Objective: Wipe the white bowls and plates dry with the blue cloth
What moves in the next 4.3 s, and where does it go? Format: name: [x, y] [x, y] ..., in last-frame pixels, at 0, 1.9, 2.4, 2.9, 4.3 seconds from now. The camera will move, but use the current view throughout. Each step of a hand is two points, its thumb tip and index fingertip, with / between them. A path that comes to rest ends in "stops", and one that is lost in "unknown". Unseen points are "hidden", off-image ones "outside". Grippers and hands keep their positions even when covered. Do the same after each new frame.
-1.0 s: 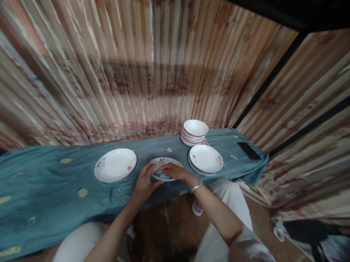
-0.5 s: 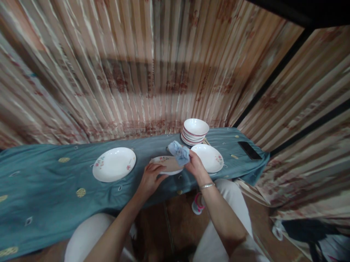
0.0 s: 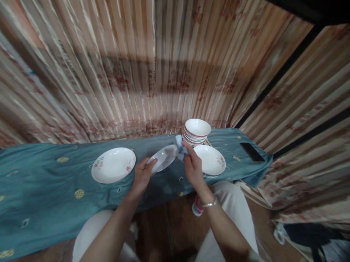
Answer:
blue cloth: [180, 147] [166, 162] hidden hidden [153, 155]
right hand: [183, 156]/[178, 143] [170, 152]/[168, 150] [177, 148]/[173, 152] [175, 140]/[173, 147] [155, 153]/[153, 143]

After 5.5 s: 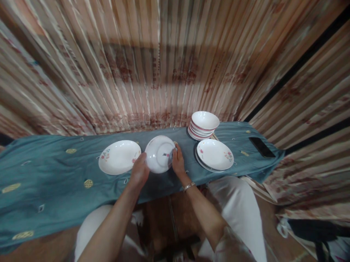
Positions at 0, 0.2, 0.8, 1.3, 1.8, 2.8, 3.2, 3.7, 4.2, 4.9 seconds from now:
blue cloth: [171, 156] [169, 158] [168, 167] [161, 165] [155, 153] [165, 156] [165, 161] [158, 164] [160, 155] [165, 161]
right hand: [175, 149]/[175, 143] [171, 153]/[173, 147] [162, 172]/[170, 160] [158, 179]/[159, 164] [153, 164]/[152, 150] [167, 155]/[167, 148] [166, 162]/[165, 153] [160, 164]/[158, 153] [163, 154]/[161, 146] [168, 162]/[166, 153]

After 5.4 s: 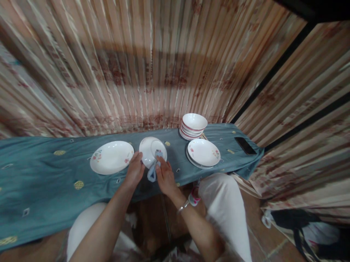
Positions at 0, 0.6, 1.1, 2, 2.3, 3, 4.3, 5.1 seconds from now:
blue cloth: [154, 167] [150, 158] [156, 148] [162, 160] [158, 165] [149, 157] [162, 152] [163, 165]
right hand: [157, 166]/[155, 157] [153, 157]/[151, 147] [159, 148]/[157, 141] [164, 158]/[161, 152] [161, 164]/[160, 155] [149, 159]/[148, 147] [165, 150]/[164, 146] [164, 165]/[167, 157]

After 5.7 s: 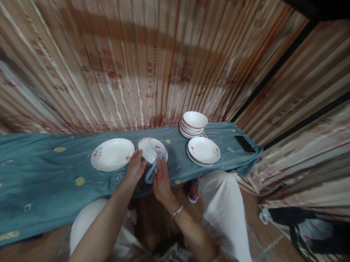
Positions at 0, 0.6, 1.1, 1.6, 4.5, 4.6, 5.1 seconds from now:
white floral plate: [153, 151] [155, 149] [154, 152] [156, 151] [168, 157] [168, 157] [166, 159]
blue cloth: [154, 167] [149, 156] [149, 146] [161, 142] [179, 174] [180, 175] [179, 156]
left hand: [144, 149]/[142, 151] [150, 149]/[147, 151] [150, 150]/[149, 149] [150, 150]/[149, 151] [167, 170]/[175, 170] [166, 172]/[174, 171] [163, 174]/[165, 165]
right hand: [156, 173]/[158, 158] [151, 158]/[151, 144] [149, 142]/[145, 136] [160, 135]/[157, 137] [180, 166]/[179, 168] [181, 166]/[180, 168] [181, 156]/[181, 149]

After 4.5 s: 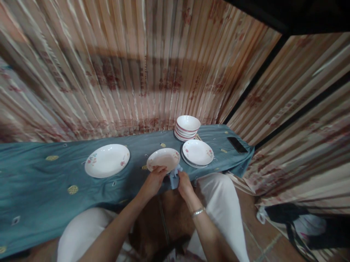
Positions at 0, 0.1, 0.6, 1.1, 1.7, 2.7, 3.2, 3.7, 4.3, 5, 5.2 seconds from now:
blue cloth: [174, 177] [176, 178] [174, 159] [169, 153] hidden [159, 177] hidden hidden hidden [174, 185] [182, 191]
left hand: [163, 174]/[170, 173] [162, 175]/[170, 175] [159, 178]/[161, 169] [151, 171]/[149, 164] [152, 172]/[152, 163] [149, 169]/[149, 164] stops
right hand: [176, 169]/[174, 171] [176, 169]/[175, 171] [176, 159]/[176, 152] [172, 152]/[169, 152] [154, 154]/[150, 153] [161, 178]/[152, 175] [172, 164]/[169, 166] [162, 160]/[158, 158] [153, 170]/[146, 168] [170, 176]/[173, 185] [175, 175]/[182, 185]

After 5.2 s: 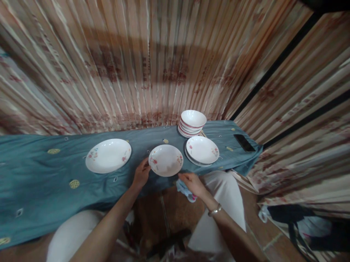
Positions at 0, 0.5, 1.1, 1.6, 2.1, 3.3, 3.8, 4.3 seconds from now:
white floral plate: [166, 160] [166, 158] [201, 147] [204, 147] [205, 148] stops
blue cloth: [185, 190] [180, 181] [217, 169] [221, 166] [222, 167] [223, 170] [192, 193] [146, 178]
left hand: [151, 165]/[152, 159] [152, 164]/[150, 157] [184, 153]/[181, 146] [191, 150]/[190, 145] [190, 152]/[188, 146] [190, 153]/[187, 146] [158, 161]/[153, 157] [127, 168]/[126, 169]
right hand: [178, 173]/[185, 184] [179, 167]/[181, 174] [214, 156]/[219, 165] [217, 154]/[222, 163] [216, 155]/[222, 164] [214, 157]/[222, 167] [180, 180]/[184, 188] [139, 166]/[141, 173]

